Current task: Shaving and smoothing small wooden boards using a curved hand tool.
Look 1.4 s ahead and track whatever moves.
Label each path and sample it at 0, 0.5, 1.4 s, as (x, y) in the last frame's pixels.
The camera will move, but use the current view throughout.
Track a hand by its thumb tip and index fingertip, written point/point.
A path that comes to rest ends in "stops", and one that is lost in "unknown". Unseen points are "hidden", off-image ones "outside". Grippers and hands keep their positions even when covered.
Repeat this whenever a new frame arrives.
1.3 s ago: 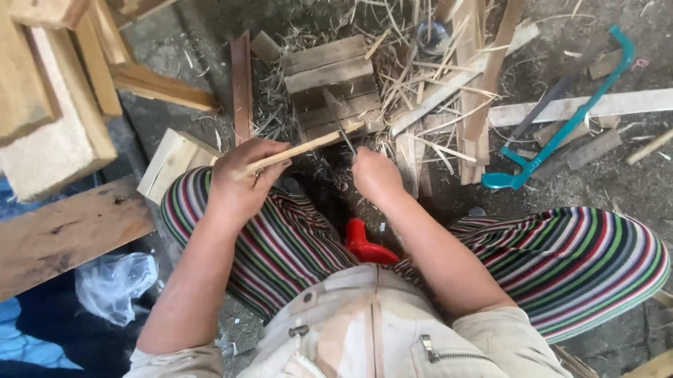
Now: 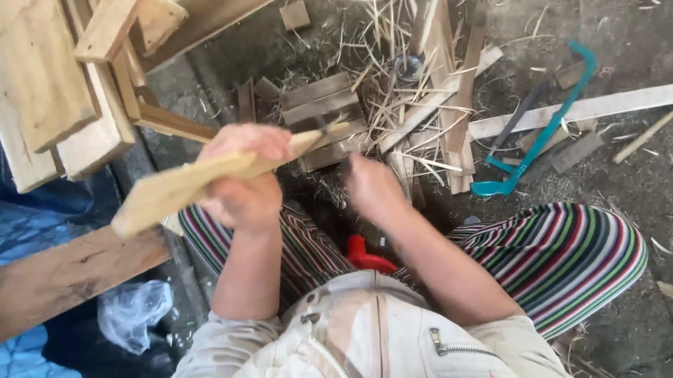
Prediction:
thin pale wooden board: (223, 171) (174, 202) (292, 149)
long dark-bladed knife: (348, 152) (358, 157) (331, 167)
left hand: (204, 203)/(259, 148) (131, 240)/(182, 184) (287, 148)/(283, 152)
right hand: (349, 180)/(352, 170) (355, 161)/(360, 174) (330, 176)/(329, 184)

